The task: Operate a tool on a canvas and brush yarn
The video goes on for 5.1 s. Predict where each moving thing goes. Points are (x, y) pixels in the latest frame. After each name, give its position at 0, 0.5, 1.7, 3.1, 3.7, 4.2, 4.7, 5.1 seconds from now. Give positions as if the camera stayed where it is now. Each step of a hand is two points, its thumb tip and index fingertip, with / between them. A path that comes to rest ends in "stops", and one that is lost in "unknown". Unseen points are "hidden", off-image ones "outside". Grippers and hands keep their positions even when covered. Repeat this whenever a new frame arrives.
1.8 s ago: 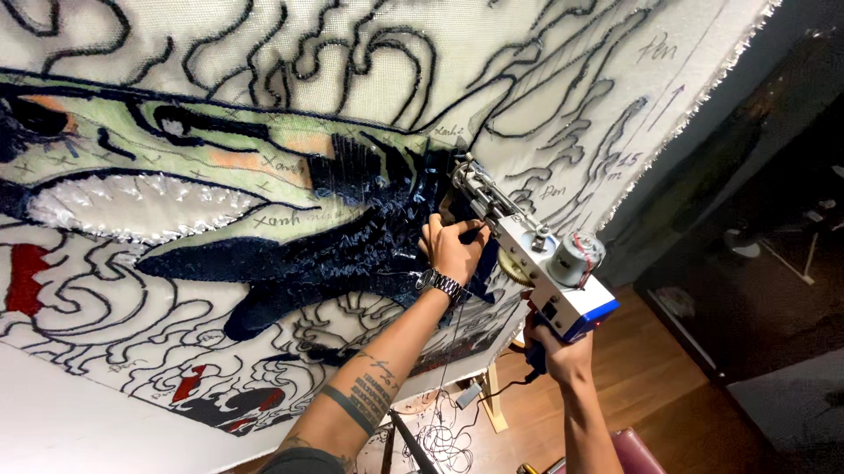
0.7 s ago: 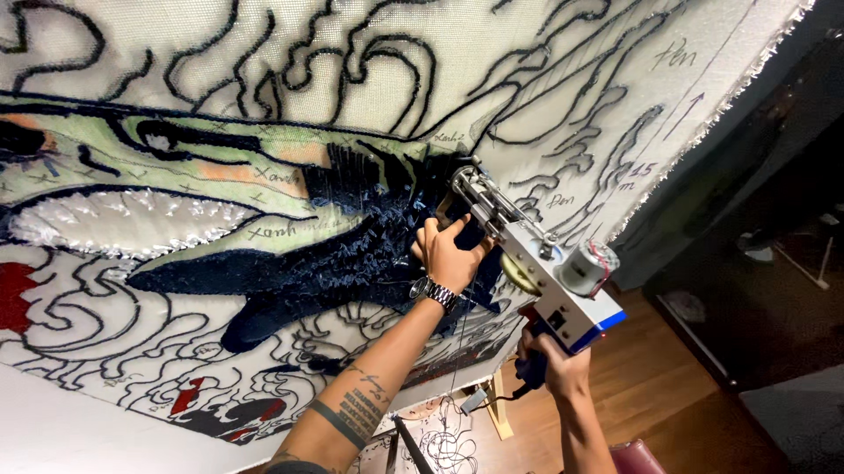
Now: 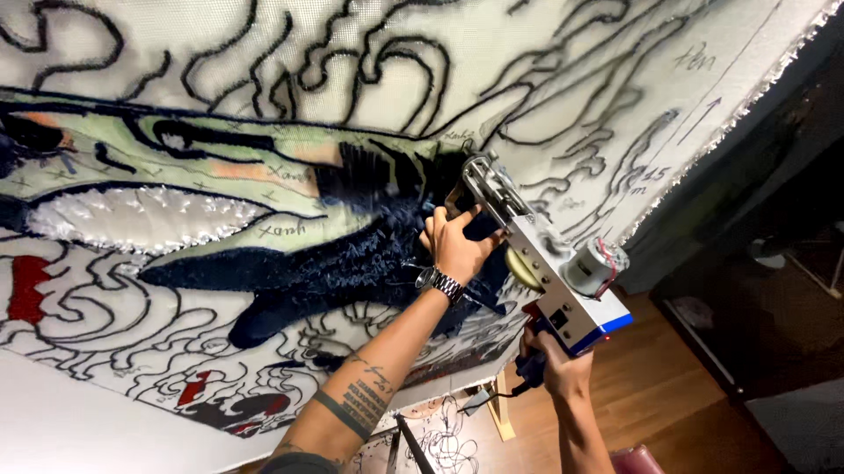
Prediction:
silver and blue tufting gun: (542, 263) (549, 275) (611, 331) (595, 331) (575, 304) (574, 297) (566, 295) (544, 282)
left hand: (506, 231)/(478, 210) (500, 240)/(490, 232) (488, 230)/(480, 204) (487, 213)/(482, 201) (468, 163)/(469, 159) (466, 164)/(465, 158) (464, 166)/(464, 160) (471, 228)/(468, 216)
right hand: (533, 333)/(530, 318) (535, 343)/(537, 330) (595, 408)/(598, 396) (586, 404)/(590, 386) (568, 371)/(572, 342) (561, 366)/(561, 367) (552, 360)/(554, 361) (528, 352)/(536, 352)

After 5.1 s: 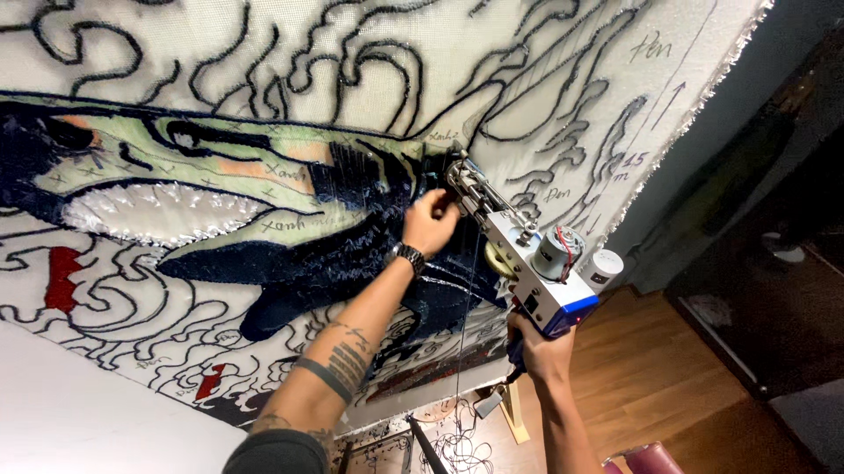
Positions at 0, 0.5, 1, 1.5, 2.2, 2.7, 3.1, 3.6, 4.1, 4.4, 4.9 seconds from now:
silver and blue tufting gun: (520, 255) (528, 252) (529, 242) (529, 241) (564, 269) (589, 285) (561, 277) (544, 258) (532, 248) stops
left hand: (456, 212)/(454, 202) (452, 222)/(437, 233) (450, 215)/(432, 227) (459, 220)/(440, 217) (512, 244)/(495, 232) (519, 253)/(515, 252) (505, 259)/(502, 251) (492, 244)/(489, 235) (467, 232)/(457, 227) (449, 226)/(437, 224) (451, 231)/(441, 225)
right hand: (507, 321)/(514, 320) (511, 319)/(516, 315) (513, 315)/(508, 293) (518, 312)/(520, 303) (554, 344)/(560, 328) (582, 364)/(579, 332) (559, 357)/(553, 325) (540, 330)/(538, 309) (518, 319)/(514, 287) (515, 319)/(503, 290) (511, 320)/(513, 305)

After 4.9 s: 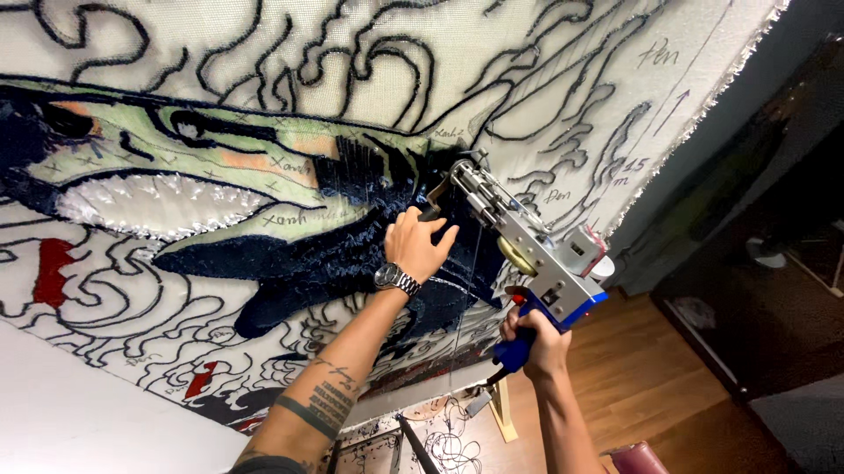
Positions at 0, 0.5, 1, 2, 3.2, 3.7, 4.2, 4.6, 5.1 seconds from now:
silver and blue tufting gun: (530, 250) (525, 249) (516, 251) (520, 242) (575, 295) (556, 280) (553, 275) (535, 261) (538, 260)
left hand: (453, 229)/(443, 224) (454, 229)/(442, 219) (445, 226)/(438, 219) (471, 230)/(448, 209) (513, 255)/(504, 258) (497, 255)/(489, 257) (497, 252)/(488, 255) (490, 241)/(481, 243) (485, 240)/(477, 240)
right hand: (513, 320)/(516, 305) (502, 316)/(503, 295) (498, 315)/(502, 307) (502, 311)/(503, 310) (561, 377)/(559, 347) (554, 355)/(549, 332) (550, 344)/(545, 326) (533, 330)/(532, 305) (532, 326)/(532, 307)

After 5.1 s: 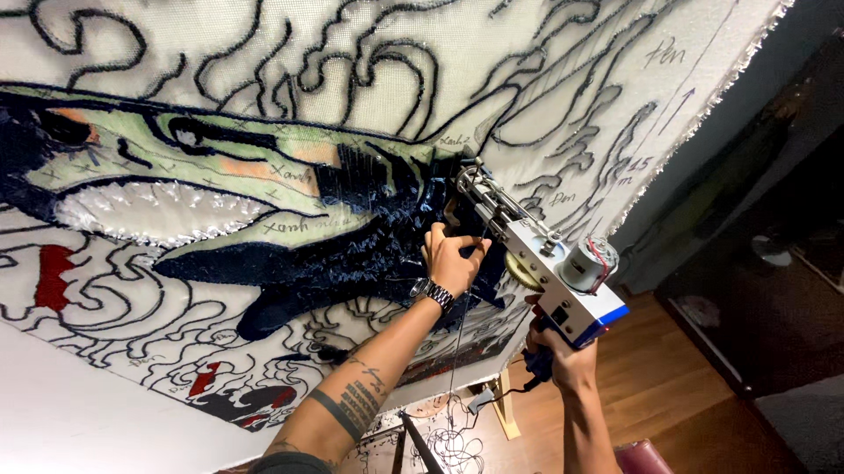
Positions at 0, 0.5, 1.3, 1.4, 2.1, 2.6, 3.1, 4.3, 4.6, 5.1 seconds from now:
silver and blue tufting gun: (541, 263) (564, 286) (546, 264) (543, 261) (572, 281) (566, 278) (564, 274) (521, 252) stops
left hand: (488, 241)/(480, 242) (502, 258)/(490, 258) (486, 244)/(477, 246) (482, 245)/(473, 245) (498, 261)/(490, 258) (495, 259)/(487, 257) (492, 256)/(485, 255) (477, 230)/(466, 228) (483, 230)/(463, 217) (490, 233)/(462, 207)
right hand: (534, 331)/(535, 311) (561, 358)/(558, 336) (540, 335)/(534, 312) (535, 337)/(534, 315) (572, 359)/(573, 337) (566, 356)/(568, 334) (563, 348)/(559, 323) (518, 314)/(525, 309) (520, 323)/(518, 315) (523, 317)/(521, 318)

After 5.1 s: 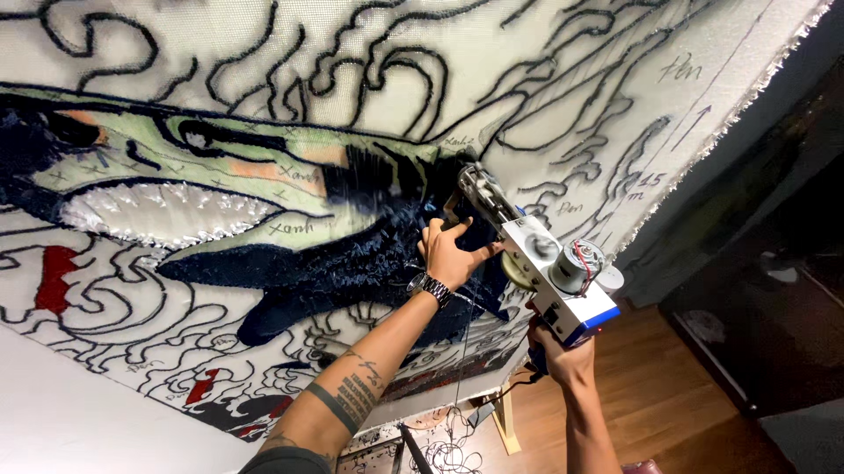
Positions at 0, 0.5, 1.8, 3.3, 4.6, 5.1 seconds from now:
silver and blue tufting gun: (535, 263) (539, 263) (580, 300) (536, 259) (552, 268) (599, 310)
left hand: (498, 246)/(469, 218) (501, 245)/(480, 218) (513, 272)/(507, 272) (497, 237)/(475, 221) (498, 240)/(490, 238) (530, 269)/(520, 269)
right hand: (532, 333)/(529, 334) (540, 333)/(539, 333) (579, 374)/(568, 344) (532, 322)/(531, 315) (547, 338)/(543, 308) (591, 390)/(583, 358)

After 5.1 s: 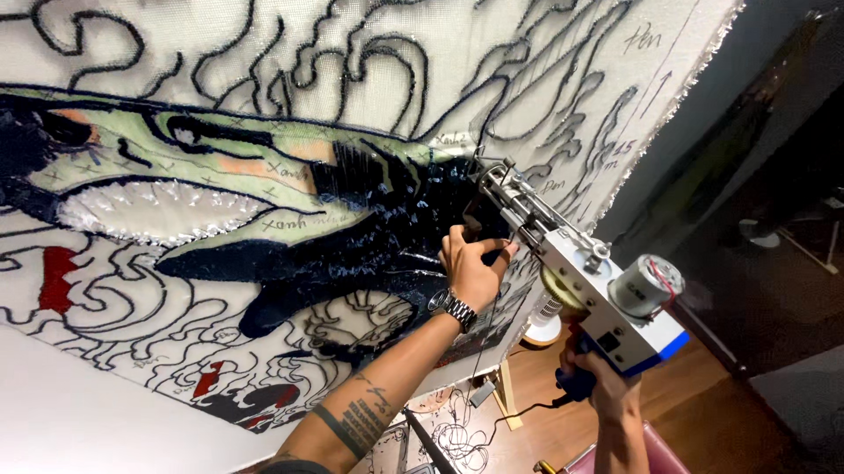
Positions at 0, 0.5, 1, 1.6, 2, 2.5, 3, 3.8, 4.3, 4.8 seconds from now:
silver and blue tufting gun: (580, 279) (553, 264) (532, 243) (526, 234) (518, 236) (518, 234) (522, 231) (543, 260) (568, 276) (582, 277)
left hand: (514, 245)/(506, 246) (492, 244)/(488, 244) (483, 228)/(475, 227) (479, 214)/(458, 204) (478, 214)/(453, 201) (481, 214)/(453, 198) (483, 214)/(461, 195) (489, 229)/(485, 225) (510, 241)/(501, 240) (450, 173)/(440, 160)
right hand: (576, 353)/(568, 325) (557, 332)/(547, 309) (533, 309)/(531, 287) (519, 299)/(514, 290) (509, 299)/(509, 291) (511, 298)/(517, 300) (507, 298)/(512, 296) (546, 324)/(546, 312) (563, 351)/(557, 321) (580, 353)/(582, 328)

